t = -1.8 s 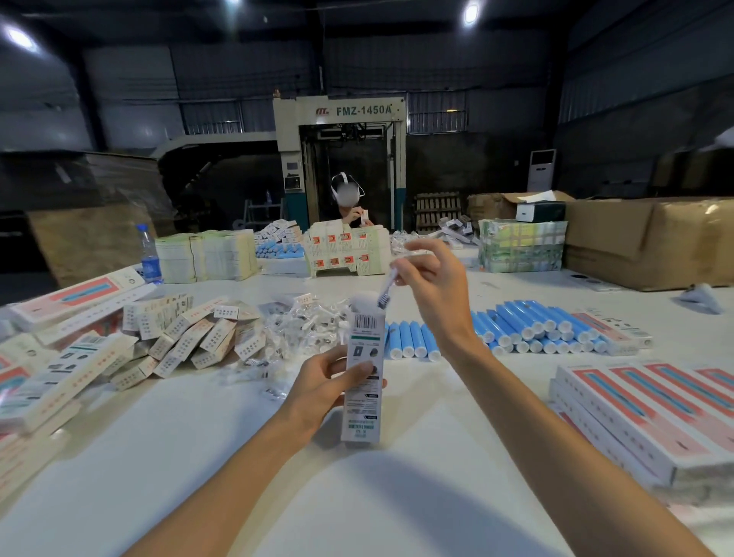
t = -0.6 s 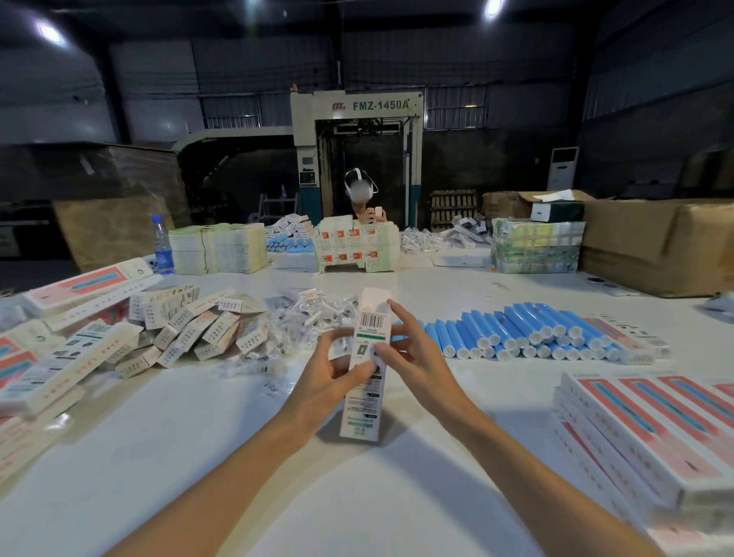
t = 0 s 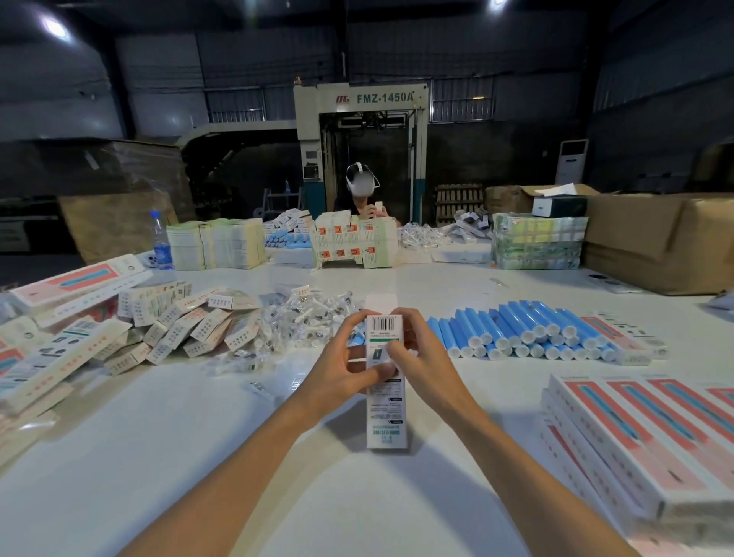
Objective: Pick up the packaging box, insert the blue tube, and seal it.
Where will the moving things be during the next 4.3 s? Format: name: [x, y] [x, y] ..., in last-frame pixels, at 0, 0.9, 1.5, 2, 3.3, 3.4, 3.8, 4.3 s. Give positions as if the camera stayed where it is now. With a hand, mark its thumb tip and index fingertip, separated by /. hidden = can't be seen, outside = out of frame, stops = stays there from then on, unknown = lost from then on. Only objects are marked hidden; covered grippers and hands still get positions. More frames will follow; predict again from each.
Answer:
white and pink packaging box: [385, 381] [381, 406] [377, 408] [375, 409] [369, 383] [368, 380] [499, 366] outside
left hand: [393, 365]/[376, 313] [394, 390]/[389, 330] [391, 390]/[383, 331] [390, 392]/[380, 326] [378, 369]/[359, 318] [377, 364]/[355, 315] [452, 374]/[443, 321] [544, 427]/[560, 420]
right hand: [390, 344]/[387, 320] [411, 325]/[397, 323] [398, 330]/[388, 330] [397, 331]/[386, 333] [387, 342]/[365, 351] [387, 347]/[361, 356] [487, 327]/[495, 330] outside

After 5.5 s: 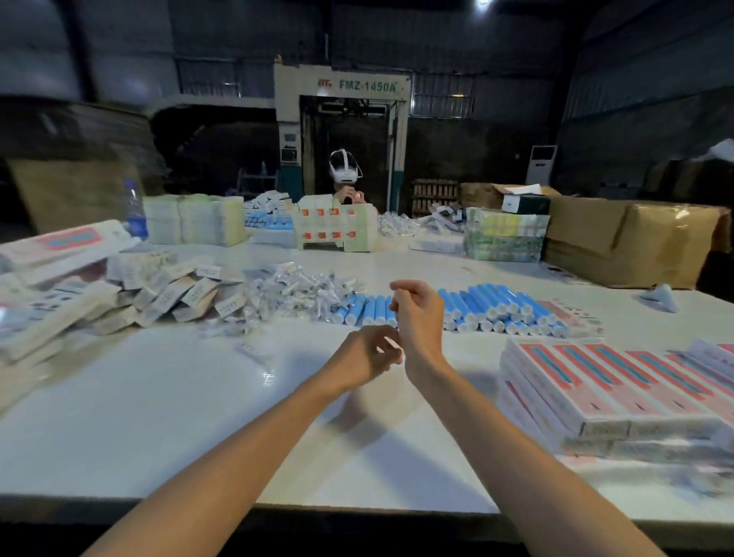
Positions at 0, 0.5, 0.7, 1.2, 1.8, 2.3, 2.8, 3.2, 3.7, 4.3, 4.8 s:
white and pink packaging box: [219, 273] [219, 273] [192, 267] [206, 258] [309, 272] [333, 323] [351, 321] [353, 322] [349, 321] [349, 327] [348, 332]
blue tube: hidden hidden hidden hidden hidden hidden hidden [489, 289] [460, 268] [386, 235] [368, 272]
left hand: [394, 354]/[402, 355] [266, 289]/[263, 278] [237, 260]/[234, 251] [225, 279]/[222, 263] [308, 311]/[290, 274] [335, 311]/[338, 317] [356, 315]/[356, 310] [358, 316]/[356, 309] [356, 316]/[357, 308] [362, 317]/[359, 310] [361, 320]/[361, 312]
right hand: [402, 300]/[389, 288] [366, 337]/[354, 330] [361, 337]/[349, 331] [356, 335]/[343, 330] [362, 337]/[348, 332] [445, 295]/[448, 290] [481, 308]/[481, 295] [479, 310]/[486, 296] [466, 287]/[481, 263] [377, 242]/[402, 221] [369, 275]/[371, 257]

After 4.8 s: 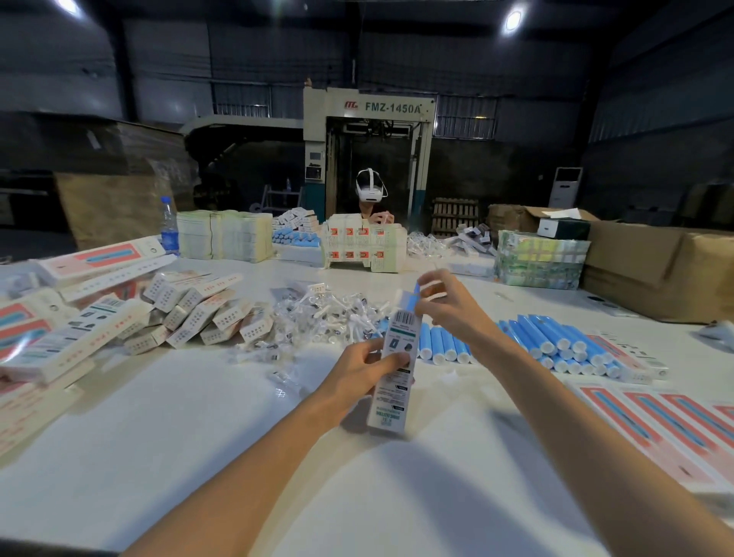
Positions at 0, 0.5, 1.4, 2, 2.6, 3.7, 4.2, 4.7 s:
white and pink packaging box: [396, 370] [343, 345] [361, 350] [388, 354] [388, 360] [393, 379] [393, 396] [391, 396]
wrapped white brush head: hidden [380, 318] [397, 324] [426, 284] hidden hidden hidden hidden
left hand: [407, 354]/[405, 345] [342, 328]/[340, 329] [363, 334]/[359, 332] [398, 349]/[398, 338] [399, 349]/[399, 342] [405, 364]/[391, 314] [413, 379]/[402, 329] [408, 380]/[399, 329]
right hand: [415, 305]/[417, 285] [387, 320]/[387, 314] [414, 331]/[411, 319] [431, 279]/[418, 275] [412, 295]/[397, 291] [398, 339]/[400, 324] [422, 327]/[415, 326] [425, 328]/[411, 318]

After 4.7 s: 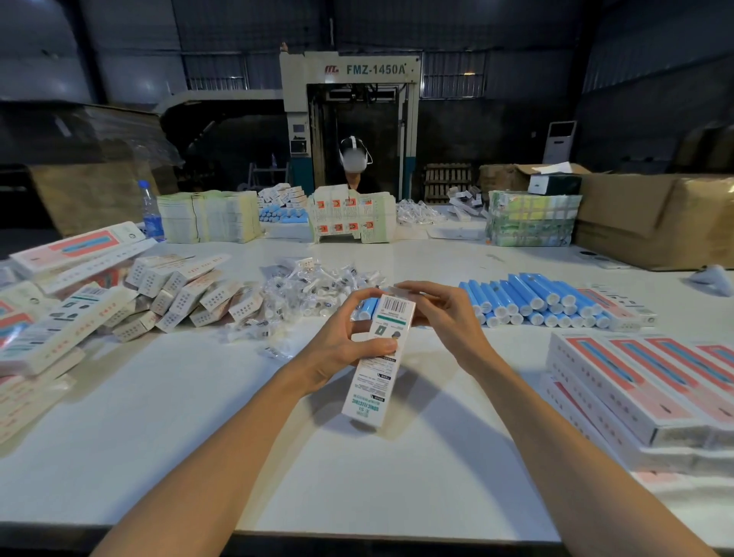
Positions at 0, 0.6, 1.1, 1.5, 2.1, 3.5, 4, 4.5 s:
white and pink packaging box: [380, 361] [375, 359] [375, 364] [374, 357] [380, 355] [475, 318] outside outside
left hand: [396, 344]/[384, 295] [391, 346]/[381, 298] [390, 350]/[378, 304] [391, 342]/[381, 289] [389, 339]/[375, 294] [414, 351]/[405, 311] [451, 372]/[460, 372] [453, 379]/[463, 378]
right hand: [410, 292]/[395, 283] [403, 292]/[390, 296] [400, 302]/[391, 302] [399, 304]/[386, 294] [389, 306]/[386, 294] [461, 301]/[467, 305] outside outside

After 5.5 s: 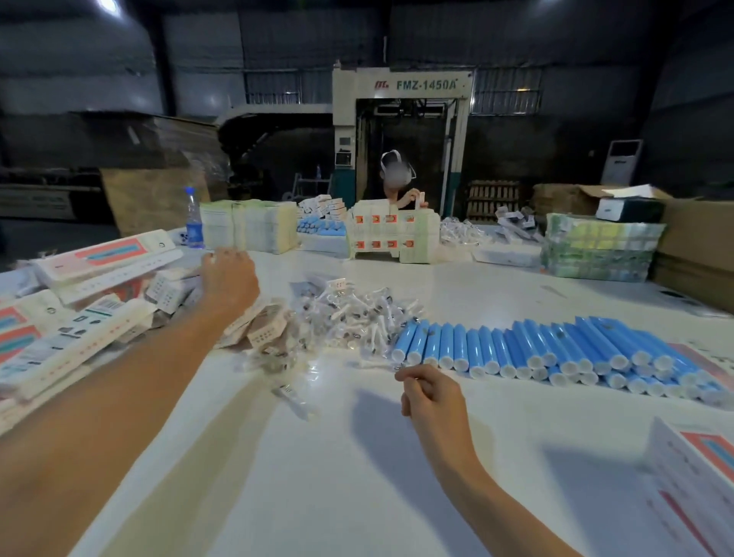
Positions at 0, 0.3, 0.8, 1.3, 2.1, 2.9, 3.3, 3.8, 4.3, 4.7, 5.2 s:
white and pink packaging box: hidden [202, 281] [312, 275] [380, 350] [388, 378] [394, 380] [391, 383] [379, 377] [281, 332] [315, 337] [403, 386]
white and pink packaging box: [78, 342] [112, 331] [137, 373] stops
blue tube: hidden hidden hidden hidden [603, 330] [490, 231] [440, 270] hidden hidden hidden hidden
wrapped white brush head: [295, 401] [295, 401] [295, 401] hidden hidden hidden hidden hidden [282, 414] [375, 354] [461, 260]
left hand: [245, 273]/[236, 265] [236, 283]/[231, 275] [302, 268]/[307, 265] [413, 369]/[388, 334] [394, 356]/[398, 348] [406, 369]/[395, 342] [406, 372]/[399, 347] [396, 359]/[391, 336] [282, 308]/[281, 303] [321, 318]/[317, 307] [419, 380]/[404, 345]
right hand: [412, 388]/[396, 382] [408, 387]/[391, 382] [410, 388]/[392, 382] [459, 362]/[446, 358] [573, 339]/[587, 327] [484, 244]/[484, 251] [425, 275]/[472, 220] [409, 300]/[406, 294] [291, 409]/[303, 394] [395, 362]/[380, 357] [474, 240]/[481, 226]

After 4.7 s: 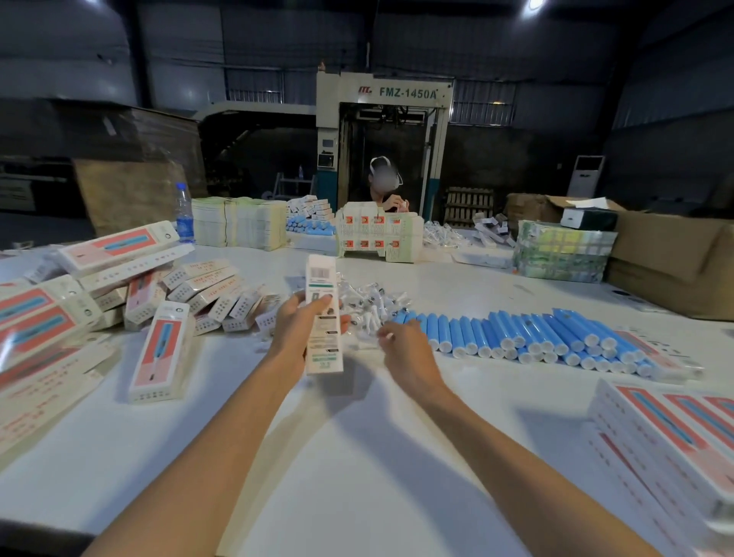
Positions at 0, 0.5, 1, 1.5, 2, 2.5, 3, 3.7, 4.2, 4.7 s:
white and pink packaging box: [323, 318] [402, 356] [404, 359] [403, 354] [409, 364] [413, 367] [412, 370] [412, 373] stops
wrapped white brush head: [375, 333] [453, 252] [414, 284] hidden hidden hidden hidden hidden hidden hidden
left hand: [330, 302]/[324, 293] [416, 349]/[401, 324] [419, 353]/[405, 330] [413, 340]/[404, 317] [422, 344]/[405, 297] [426, 348]/[414, 301] [425, 349]/[412, 302] [425, 351]/[406, 304] [423, 350]/[410, 302] [423, 351]/[405, 310]
right hand: [392, 340]/[379, 336] [463, 236]/[468, 225] [409, 278]/[418, 275] [423, 315]/[428, 291] [424, 333]/[421, 301] [438, 288]/[435, 283] [431, 289]/[428, 296] [429, 306]/[424, 306] [424, 317]/[423, 309] [420, 317]/[416, 309]

